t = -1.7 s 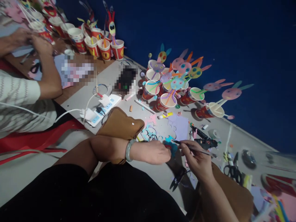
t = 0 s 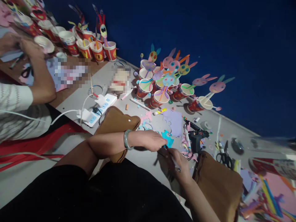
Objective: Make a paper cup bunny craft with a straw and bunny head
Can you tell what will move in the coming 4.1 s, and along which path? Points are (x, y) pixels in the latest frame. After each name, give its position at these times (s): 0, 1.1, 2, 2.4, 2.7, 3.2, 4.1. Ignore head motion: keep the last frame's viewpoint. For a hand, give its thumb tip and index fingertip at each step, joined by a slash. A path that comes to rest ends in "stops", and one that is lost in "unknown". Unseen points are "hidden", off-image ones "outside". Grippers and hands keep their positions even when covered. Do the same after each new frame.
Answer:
black-tipped pen: (173, 158) (184, 140) (179, 133) (184, 151) (170, 164) (170, 163) (230, 170)
small red cap: hidden (164, 142) (164, 141) (165, 142) hidden hidden (212, 154)
left hand: (157, 145)/(161, 146) (158, 148)/(165, 144) (158, 149)/(166, 144) (156, 148)/(166, 142) (157, 148)/(164, 145) (158, 147)/(163, 146) (164, 131)/(167, 128)
right hand: (168, 154)/(165, 151) (174, 137)/(174, 142) (170, 133)/(171, 139) (173, 146)/(173, 148) (165, 155)/(161, 151) (167, 156)/(164, 154) (217, 155)/(224, 155)

